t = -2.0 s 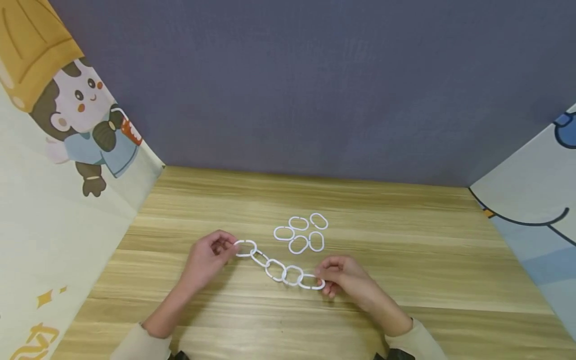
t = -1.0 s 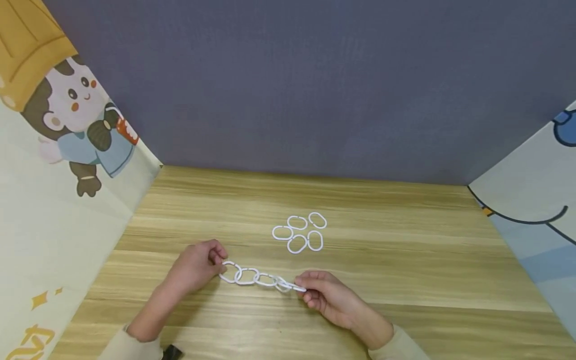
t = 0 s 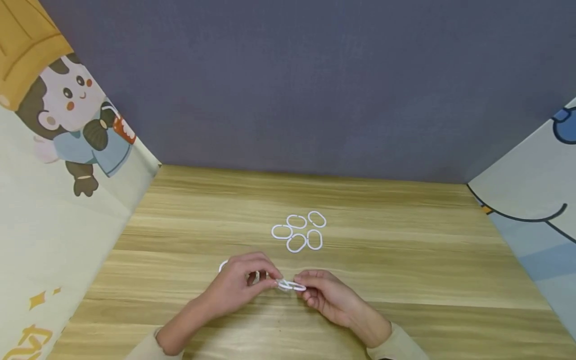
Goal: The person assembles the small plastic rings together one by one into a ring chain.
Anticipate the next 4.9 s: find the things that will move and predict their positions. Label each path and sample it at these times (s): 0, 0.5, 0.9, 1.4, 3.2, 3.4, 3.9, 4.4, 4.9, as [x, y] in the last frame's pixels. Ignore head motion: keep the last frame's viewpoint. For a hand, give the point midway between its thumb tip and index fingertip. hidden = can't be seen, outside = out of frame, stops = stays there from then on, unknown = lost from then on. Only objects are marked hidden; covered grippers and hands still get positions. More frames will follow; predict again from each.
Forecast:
white plastic ring chain: [273, 283] [273, 283] [274, 284] [274, 284] [282, 276] stops
white plastic ring: [314, 239] [314, 239] [314, 239] [314, 239] [321, 236] [323, 238] [324, 238] [323, 238] [315, 252]
right hand: [298, 286] [298, 285] [300, 283] [311, 267] [326, 231] [327, 232] [329, 232] [328, 230] [320, 245]

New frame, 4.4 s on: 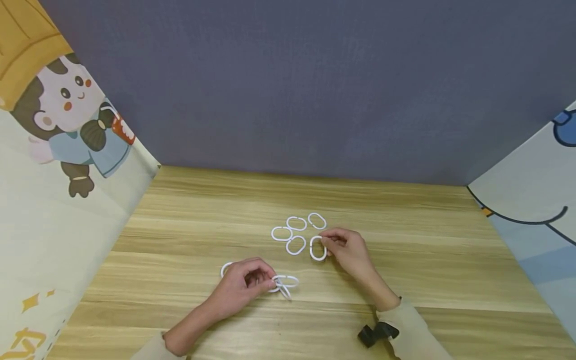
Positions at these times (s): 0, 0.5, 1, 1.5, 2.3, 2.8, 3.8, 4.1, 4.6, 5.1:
white plastic ring: [318, 248] [309, 263] [297, 276] [295, 282] [302, 269] [298, 270] [290, 271] stops
left hand: [278, 286] [278, 286] [278, 286] [279, 288] [277, 285] [282, 285] [284, 277] stops
right hand: [324, 240] [314, 255] [301, 268] [300, 274] [312, 269] [309, 272] [303, 278] [303, 276] [313, 257] [314, 245]

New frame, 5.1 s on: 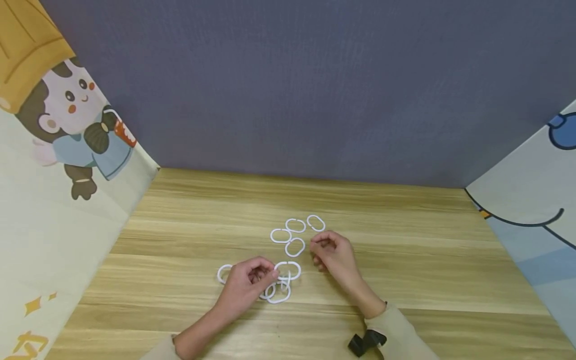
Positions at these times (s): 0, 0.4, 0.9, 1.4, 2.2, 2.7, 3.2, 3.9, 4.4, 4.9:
white plastic ring: [295, 247] [295, 247] [295, 247] [296, 248] [307, 252] [309, 252] [302, 261] [299, 269] [301, 259] [304, 257]
right hand: [313, 246] [311, 243] [302, 242] [303, 244] [313, 246] [315, 245] [306, 250] [302, 258] [310, 255] [316, 258]

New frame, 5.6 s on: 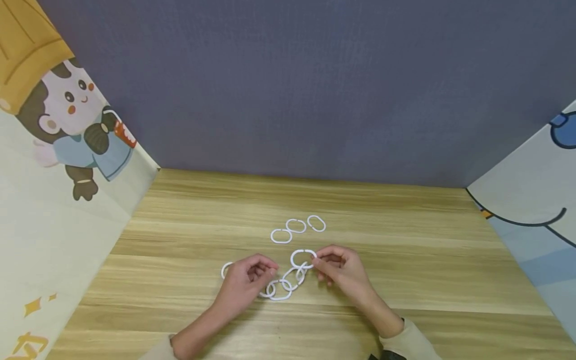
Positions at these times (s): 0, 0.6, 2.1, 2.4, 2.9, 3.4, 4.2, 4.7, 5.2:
white plastic ring: [304, 259] [300, 264] [297, 269] stops
white plastic ring: [316, 223] [316, 223] [316, 223] [316, 223] [316, 223] [317, 223] [322, 231] [319, 239] [318, 246]
right hand: [316, 265] [313, 270] [326, 231] [326, 222] [322, 216] [316, 219] [326, 223] [324, 231] [324, 237]

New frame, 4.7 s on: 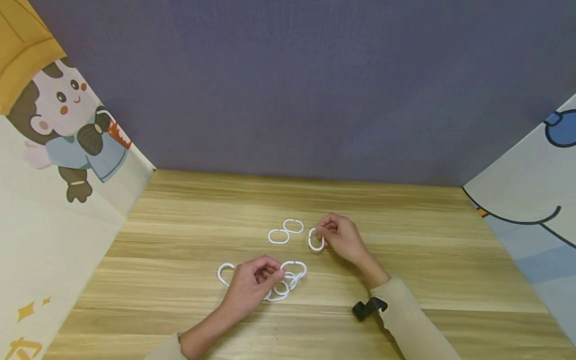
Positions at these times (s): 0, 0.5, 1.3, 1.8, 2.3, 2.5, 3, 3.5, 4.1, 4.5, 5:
white plastic ring: [316, 239] [315, 246] [305, 262] [304, 264] [306, 256] [309, 257] [308, 254] [306, 258] [301, 266] [297, 268] [284, 270]
right hand: [321, 231] [321, 237] [309, 252] [310, 255] [316, 253] [320, 256] [320, 260] [318, 264] [313, 271] [321, 261] [324, 245]

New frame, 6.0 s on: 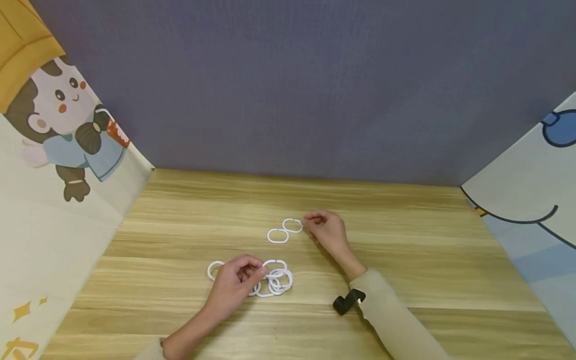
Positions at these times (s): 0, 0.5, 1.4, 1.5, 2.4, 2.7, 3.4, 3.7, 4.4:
white plastic ring: [292, 225] [292, 224] [306, 229] [308, 232] [313, 232] [314, 235] [298, 264] [294, 268] [294, 269]
right hand: [306, 222] [299, 220] [315, 229] [316, 230] [322, 227] [321, 227] [300, 251] [295, 256] [295, 257]

